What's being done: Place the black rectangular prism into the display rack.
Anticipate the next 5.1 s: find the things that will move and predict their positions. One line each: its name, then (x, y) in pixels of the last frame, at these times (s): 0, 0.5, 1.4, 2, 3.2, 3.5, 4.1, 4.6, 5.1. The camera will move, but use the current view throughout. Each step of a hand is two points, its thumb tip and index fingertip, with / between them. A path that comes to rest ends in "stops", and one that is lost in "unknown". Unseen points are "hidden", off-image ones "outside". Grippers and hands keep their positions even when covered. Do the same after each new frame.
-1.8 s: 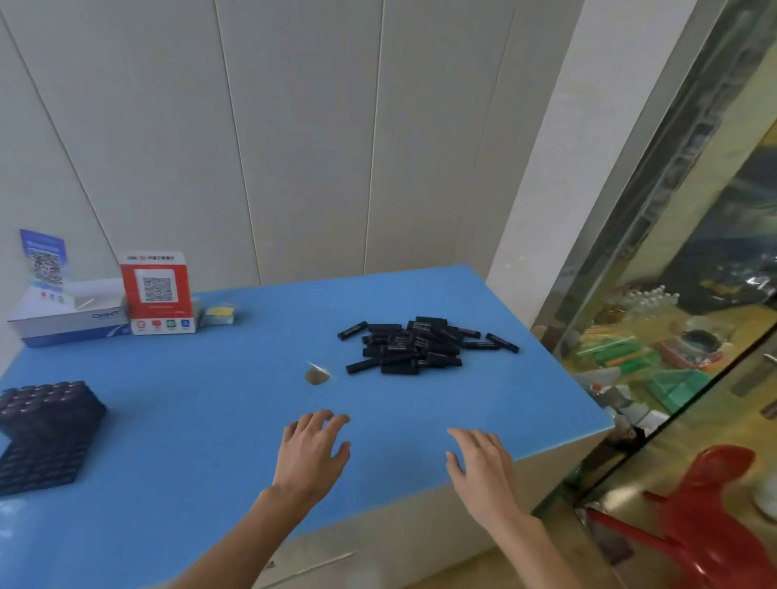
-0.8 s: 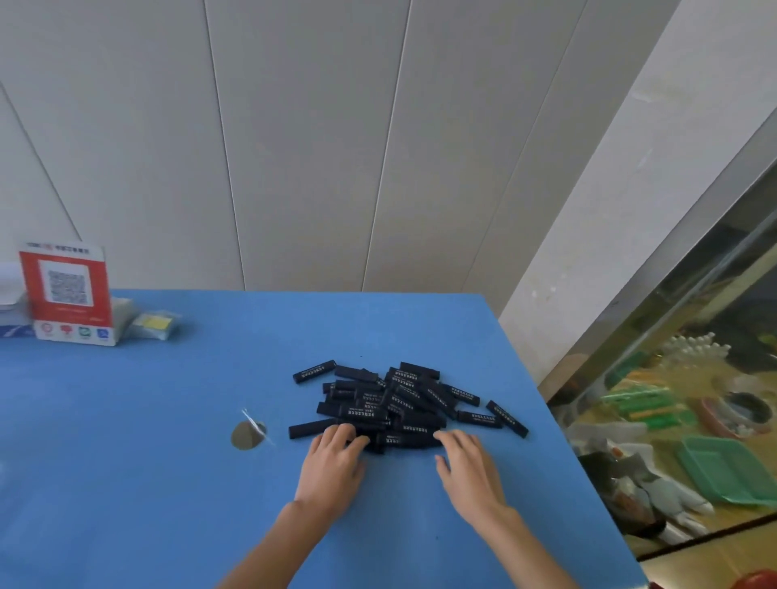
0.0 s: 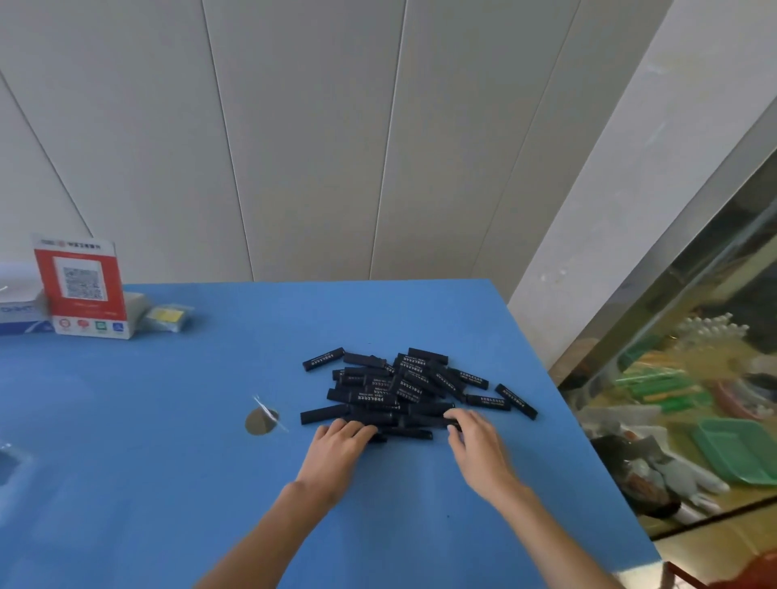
black rectangular prism: (369, 437) (390, 456) outside outside outside outside outside outside outside
black rectangular prism: (432, 421) (450, 425) (164, 576) outside outside outside outside outside outside
left hand: (328, 487)/(366, 443) (380, 461)/(405, 422) outside outside outside outside outside outside outside
right hand: (451, 424)/(446, 414) (475, 427)/(468, 425) outside/(120, 582) outside outside outside outside outside outside

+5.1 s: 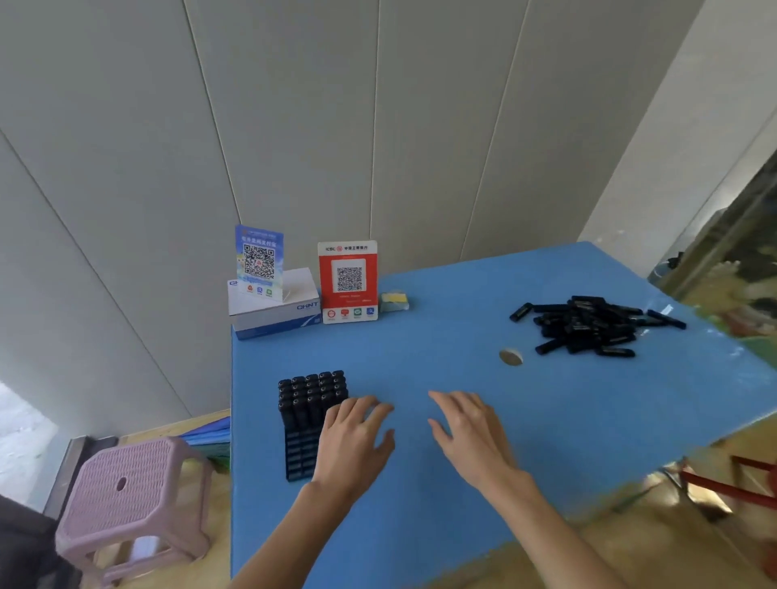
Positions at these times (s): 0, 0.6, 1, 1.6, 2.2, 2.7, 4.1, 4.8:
black rectangular prism: hidden hidden (588, 344) (588, 344) (597, 361) (613, 376) (567, 525) (357, 487)
black rectangular prism: (616, 352) (616, 352) (616, 352) (616, 352) (627, 363) (628, 375) (574, 466) (396, 431)
left hand: (391, 437)/(389, 411) (578, 474)/(574, 444) (615, 461)/(614, 436) (597, 381)/(599, 353) (603, 369)/(590, 359) (616, 392)/(617, 376) (563, 534)/(564, 483) (363, 490)/(345, 455)
right hand: (432, 429)/(433, 400) (642, 460)/(644, 430) (693, 449)/(690, 423) (650, 371)/(644, 358) (650, 353)/(637, 359) (643, 369)/(633, 360) (584, 447)/(568, 436) (406, 426)/(407, 417)

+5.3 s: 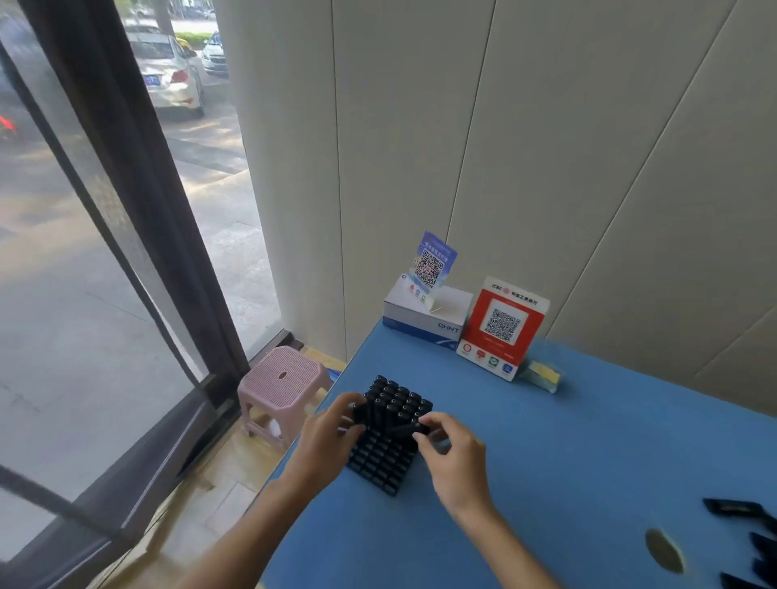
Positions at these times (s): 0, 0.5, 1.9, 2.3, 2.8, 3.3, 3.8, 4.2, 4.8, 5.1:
black rectangular prism: (408, 430) (389, 428) (374, 418) (376, 421) (376, 421) (376, 421) hidden hidden hidden hidden
black rectangular prism: (741, 583) (741, 583) (741, 583) (741, 583) (741, 583) (741, 583) (741, 583) (759, 585) outside outside
left hand: (360, 429)/(364, 406) (359, 412)/(364, 394) (357, 415)/(368, 404) (367, 422)/(373, 391) (445, 537)/(457, 496) outside outside outside outside outside
right hand: (413, 438)/(415, 427) (385, 433)/(386, 422) (371, 433)/(372, 412) (403, 457)/(415, 436) outside/(568, 574) outside outside outside outside outside

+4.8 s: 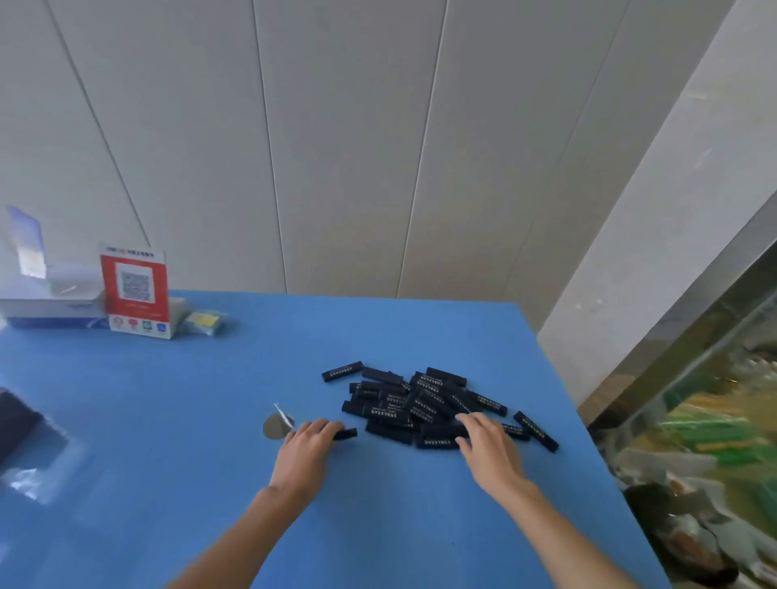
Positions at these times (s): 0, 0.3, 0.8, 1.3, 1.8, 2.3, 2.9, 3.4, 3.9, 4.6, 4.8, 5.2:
black rectangular prism: (338, 436) (350, 447) (365, 469) (284, 518) outside outside outside outside outside outside outside outside
black rectangular prism: (444, 429) (448, 429) (452, 438) (364, 483) (149, 526) outside outside outside outside outside outside outside
left hand: (317, 463)/(338, 440) (344, 447)/(351, 435) (364, 477)/(366, 464) (282, 534)/(285, 512) outside outside outside outside outside outside outside outside
right hand: (459, 432)/(458, 410) (460, 435)/(459, 419) (463, 440)/(458, 431) (369, 478)/(361, 462) (163, 530)/(156, 518) outside outside outside outside outside outside outside

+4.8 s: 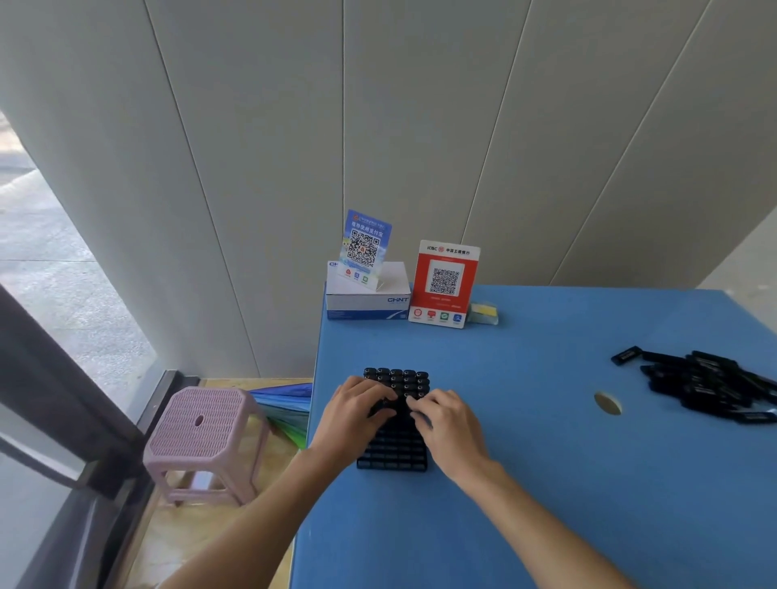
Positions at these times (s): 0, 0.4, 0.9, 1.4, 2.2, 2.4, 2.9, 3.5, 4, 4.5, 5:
black rectangular prism: hidden hidden hidden (706, 408) (706, 408) (706, 408) (706, 408) (713, 415) (730, 435) (746, 448) (704, 491)
black rectangular prism: (754, 418) (754, 418) (754, 418) (754, 418) (754, 418) (754, 418) (754, 418) (755, 418) (765, 426) outside (736, 450)
left hand: (392, 413)/(392, 395) (400, 415)/(402, 399) (397, 423)/(398, 400) (464, 456)/(466, 426) (706, 562)/(707, 522) (701, 537)/(705, 501) (721, 470)/(721, 439) (731, 460)/(726, 427) (738, 483)/(744, 451) (744, 459)/(739, 428) (700, 492)/(696, 456)
right hand: (414, 419)/(408, 402) (430, 411)/(425, 390) (444, 422)/(441, 404) (521, 455)/(523, 429) outside outside outside outside/(765, 400) outside outside (749, 439)/(735, 426)

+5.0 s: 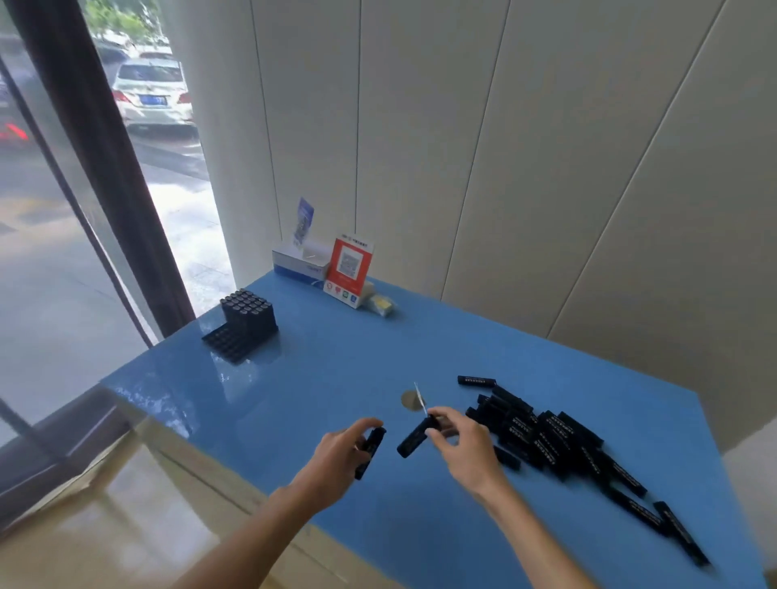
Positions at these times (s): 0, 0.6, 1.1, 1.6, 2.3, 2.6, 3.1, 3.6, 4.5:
black rectangular prism: (369, 452) (221, 400) (204, 337) (209, 309) (220, 310) (220, 308) (223, 312) stops
black rectangular prism: (416, 436) (279, 379) (259, 323) (261, 324) (256, 325) stops
left hand: (362, 447)/(381, 423) (214, 397)/(231, 371) (203, 338)/(210, 319) (207, 317)/(212, 300) (215, 311)/(221, 299) (215, 312)/(218, 298) (216, 314)/(223, 302) (224, 321)/(231, 301) (351, 482)/(366, 459)
right hand: (428, 429)/(425, 414) (283, 372)/(281, 363) (261, 321)/(259, 315) (257, 325)/(257, 316) (257, 333)/(251, 323) (258, 340)/(250, 324) (248, 332)/(246, 322) (248, 334)/(266, 318) (431, 570)/(458, 549)

